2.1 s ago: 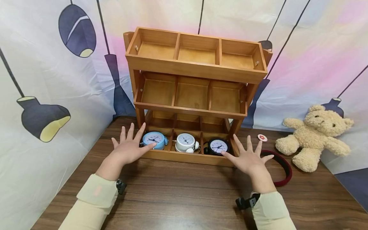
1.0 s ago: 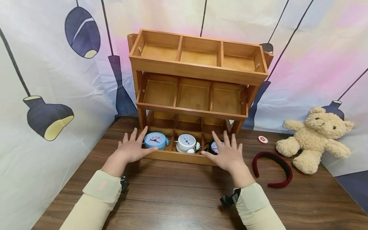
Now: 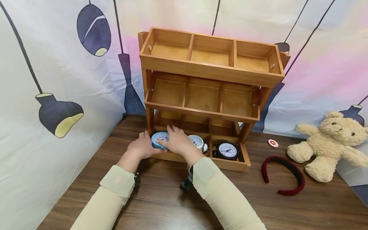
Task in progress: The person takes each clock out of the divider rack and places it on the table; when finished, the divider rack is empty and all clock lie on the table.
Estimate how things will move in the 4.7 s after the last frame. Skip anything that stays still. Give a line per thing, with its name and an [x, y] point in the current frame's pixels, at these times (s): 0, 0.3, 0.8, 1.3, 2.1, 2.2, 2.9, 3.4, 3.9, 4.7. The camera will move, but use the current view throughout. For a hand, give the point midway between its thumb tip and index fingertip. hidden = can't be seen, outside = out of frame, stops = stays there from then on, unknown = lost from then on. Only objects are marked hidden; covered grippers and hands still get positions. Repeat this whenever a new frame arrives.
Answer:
blue alarm clock: [160, 139] [160, 139] [159, 138] [160, 137] [168, 137] [169, 139] [165, 171] [159, 176] stops
right hand: [157, 133] [155, 136] [155, 139] [154, 138] [161, 133] [163, 136] [155, 169] [149, 175] [147, 173] [166, 147]

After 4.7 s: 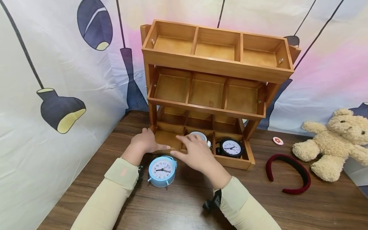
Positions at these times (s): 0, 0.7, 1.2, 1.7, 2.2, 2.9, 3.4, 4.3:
white alarm clock: [198, 139] [197, 140] [196, 140] [196, 140] [197, 134] [198, 140] [200, 160] [200, 172]
right hand: [169, 144] [192, 138] [192, 139] [191, 140] [193, 132] [194, 137] [194, 158] [196, 172]

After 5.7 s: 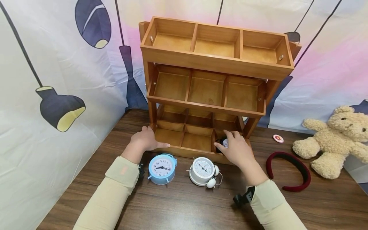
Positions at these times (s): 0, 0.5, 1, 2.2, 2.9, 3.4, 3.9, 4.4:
black alarm clock: [227, 144] [228, 144] [228, 144] [231, 141] [237, 148] [245, 165] [251, 177] [254, 178]
right hand: [216, 138] [223, 142] [224, 145] [227, 140] [233, 143] [238, 162] [245, 173] [249, 175]

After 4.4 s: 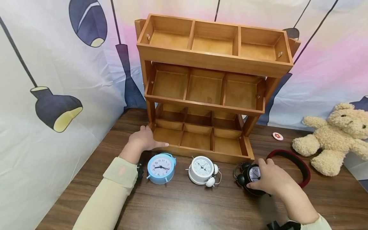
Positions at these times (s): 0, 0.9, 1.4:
right hand: [248, 174] [248, 177] [243, 167]

